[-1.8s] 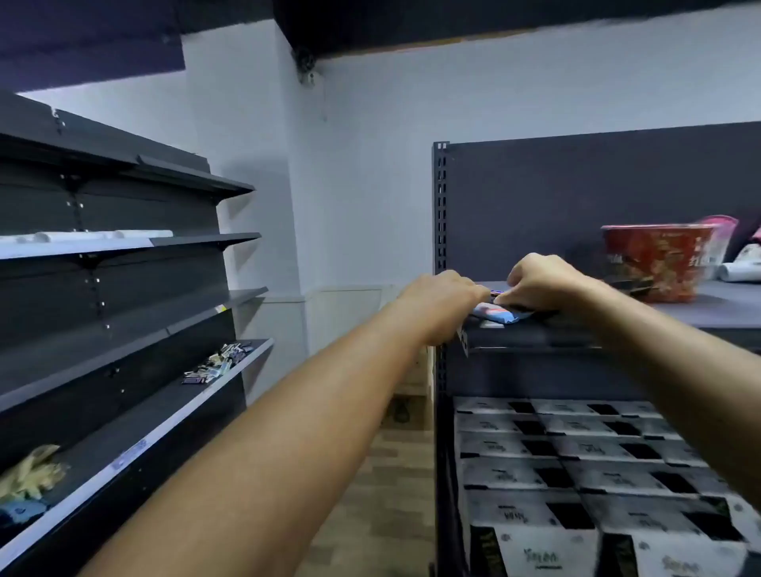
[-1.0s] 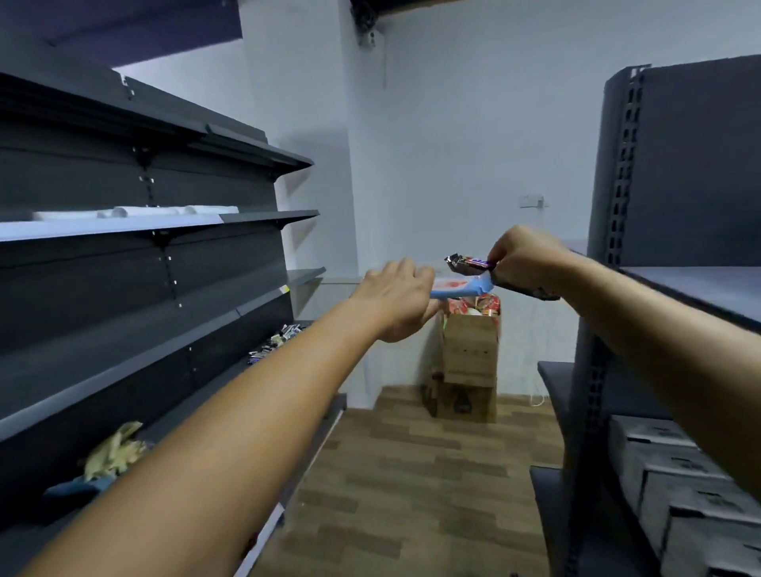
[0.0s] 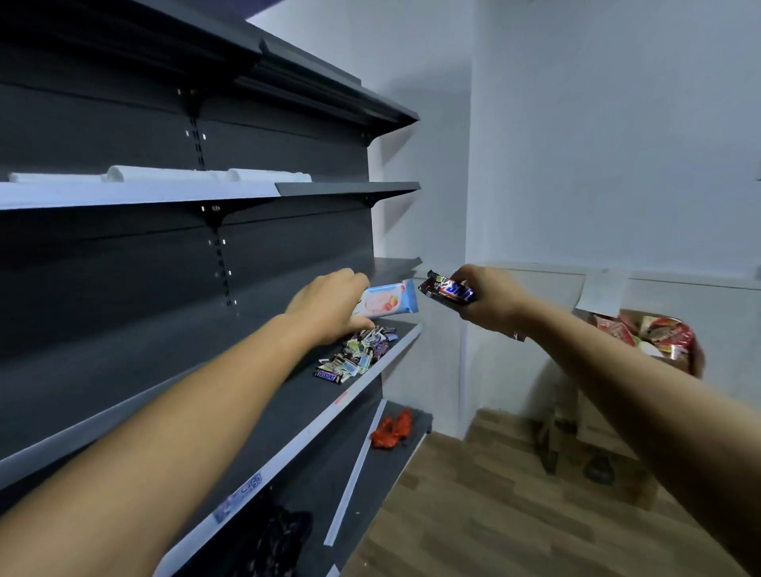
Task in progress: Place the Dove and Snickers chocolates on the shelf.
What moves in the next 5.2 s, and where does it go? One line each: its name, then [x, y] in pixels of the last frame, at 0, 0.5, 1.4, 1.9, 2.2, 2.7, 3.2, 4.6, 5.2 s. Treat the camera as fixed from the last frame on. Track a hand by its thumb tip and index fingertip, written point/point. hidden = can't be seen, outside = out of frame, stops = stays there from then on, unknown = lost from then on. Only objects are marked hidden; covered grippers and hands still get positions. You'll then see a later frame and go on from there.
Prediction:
light blue and pink Dove bar: [376, 301] [362, 266] [331, 260] [295, 267] [278, 275] [237, 292] [216, 308] [191, 319] [185, 321]
brown Snickers bar: [457, 292] [403, 262] [360, 252] [319, 259] [302, 264] [271, 279] [261, 292] [246, 300] [251, 291]
left hand: [375, 322]/[360, 293] [355, 275]/[355, 266] [332, 264]/[327, 256] [298, 270]/[292, 262] [282, 276]/[275, 270] [240, 293]/[231, 283] [218, 310]/[209, 300] [195, 319]/[186, 309] [241, 298]/[237, 291]
right hand: [462, 306]/[452, 282] [402, 269]/[398, 254] [361, 256]/[352, 250] [322, 262]/[311, 258] [305, 268]/[294, 262] [274, 283]/[263, 277] [264, 295]/[252, 291] [248, 300]/[234, 297] [251, 297]/[241, 288]

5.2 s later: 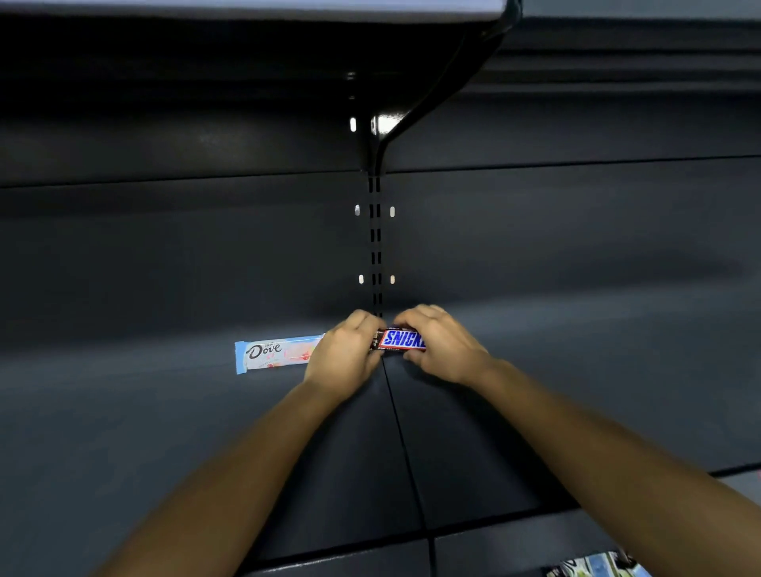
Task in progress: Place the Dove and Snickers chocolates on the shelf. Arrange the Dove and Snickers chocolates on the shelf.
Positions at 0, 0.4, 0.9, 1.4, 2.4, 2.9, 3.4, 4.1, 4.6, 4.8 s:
brown Snickers bar: [410, 339] [394, 344] [383, 342] stops
brown Snickers bar: hidden hidden hidden hidden hidden hidden hidden [719, 576] outside outside
left hand: [381, 349]/[382, 329] [363, 361]/[359, 344] [349, 372]/[347, 350] [349, 368]/[345, 348] [533, 377]/[509, 345] outside outside [682, 572]/[656, 528] outside/[640, 555] [660, 573]/[641, 546]
right hand: [405, 350]/[395, 322] [426, 343]/[416, 326] [415, 341]/[404, 333] [410, 337]/[404, 324] [556, 371]/[543, 347] outside outside outside/[701, 553] outside/[703, 550] outside/[716, 547]

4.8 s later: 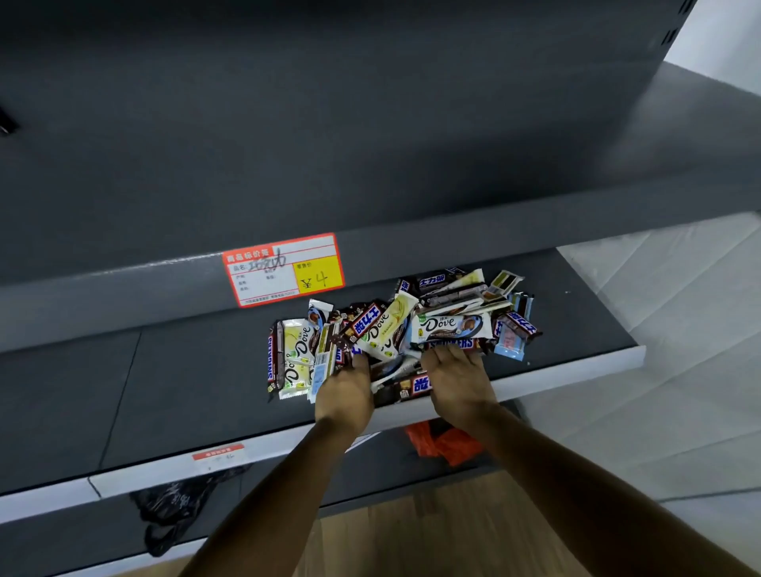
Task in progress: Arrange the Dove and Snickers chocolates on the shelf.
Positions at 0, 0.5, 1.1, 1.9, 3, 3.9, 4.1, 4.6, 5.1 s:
white Dove bar with blue swirl: [388, 372] [322, 398] outside [77, 104] [25, 76] [19, 85] stops
brown Snickers bar: [424, 384] [388, 427] outside [164, 63] [87, 90] outside outside outside outside
left hand: [362, 379]/[358, 358] [311, 432]/[299, 380] outside [67, 112]/[51, 74] [39, 125]/outside outside outside outside outside
right hand: [444, 381]/[426, 354] [409, 446]/[385, 402] outside [194, 92]/[168, 46] [113, 114]/[90, 69] outside outside outside outside

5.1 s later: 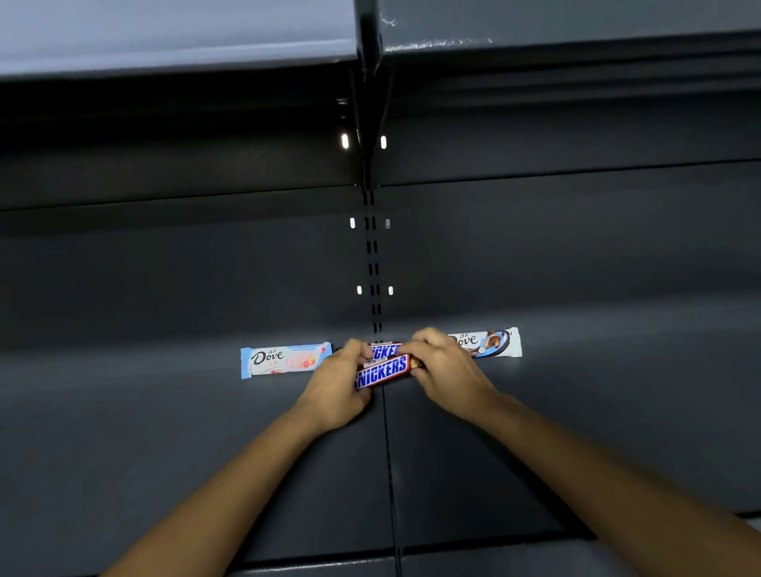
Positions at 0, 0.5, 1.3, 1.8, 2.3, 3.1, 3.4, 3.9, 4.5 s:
left hand: [364, 387]/[371, 357] [355, 371]/[352, 347] [350, 382]/[345, 361] [356, 385]/[356, 362] [355, 387]/[356, 363] [547, 382]/[533, 342] [671, 454]/[648, 409] outside outside
right hand: [416, 367]/[398, 342] [409, 358]/[407, 342] [415, 366]/[408, 336] [476, 356]/[470, 338] [471, 370]/[469, 350] [592, 385]/[582, 364] [700, 453]/[682, 431] outside outside

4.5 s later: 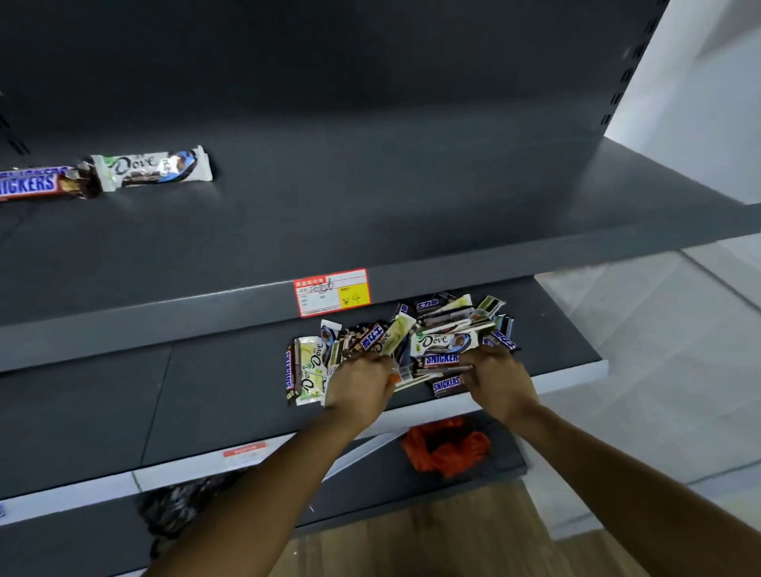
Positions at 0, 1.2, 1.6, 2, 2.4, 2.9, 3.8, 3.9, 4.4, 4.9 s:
white Dove bar with orange swirl: [402, 381] [411, 374] [415, 372] [389, 368] [309, 380] [116, 257] [144, 210] [145, 197] [214, 166] [272, 158]
brown Snickers bar: [444, 360] [454, 362] [463, 358] [444, 362] [376, 368] [214, 228] [206, 179] [194, 187] [258, 175] [313, 154]
left hand: [397, 374]/[393, 360] [418, 380]/[407, 354] [414, 384]/[403, 360] [386, 377]/[378, 357] [317, 392]/[304, 359] [117, 260]/[113, 235] [147, 229]/[151, 199] [145, 216]/[151, 187] [205, 183]/[211, 139] [237, 189]/[234, 158]
right hand: [470, 368]/[460, 356] [457, 363]/[458, 346] [465, 359]/[468, 349] [453, 382]/[448, 356] [375, 384]/[376, 347] [204, 259]/[201, 194] [201, 199]/[161, 148] [174, 203]/[144, 156] [237, 182]/[221, 149] [300, 166]/[287, 133]

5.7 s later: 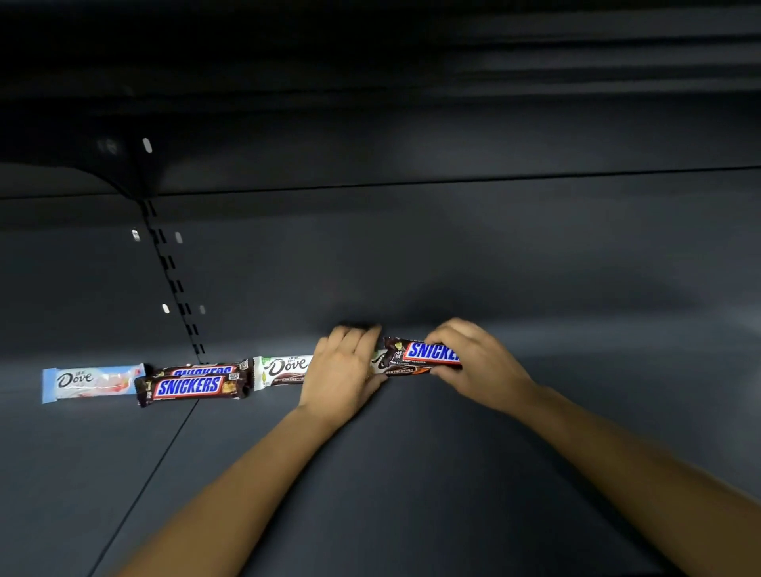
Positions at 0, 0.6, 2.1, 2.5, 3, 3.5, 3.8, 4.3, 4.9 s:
brown Snickers bar: [435, 353] [250, 375] [184, 396] stops
left hand: [384, 384]/[375, 334] [224, 389]/[227, 369] [176, 412]/[185, 388] [259, 400]/[262, 379] [356, 397]/[353, 372] [367, 395]/[377, 372] [366, 396]/[376, 372] [364, 395]/[375, 373] [410, 394]/[404, 365]
right hand: [435, 370]/[430, 346] [285, 394]/[273, 363] [293, 377]/[294, 367] [413, 369]/[405, 358] [440, 388]/[415, 367] [462, 374]/[435, 359] [452, 373]/[447, 355] [457, 360]/[445, 349] [439, 397]/[441, 370]

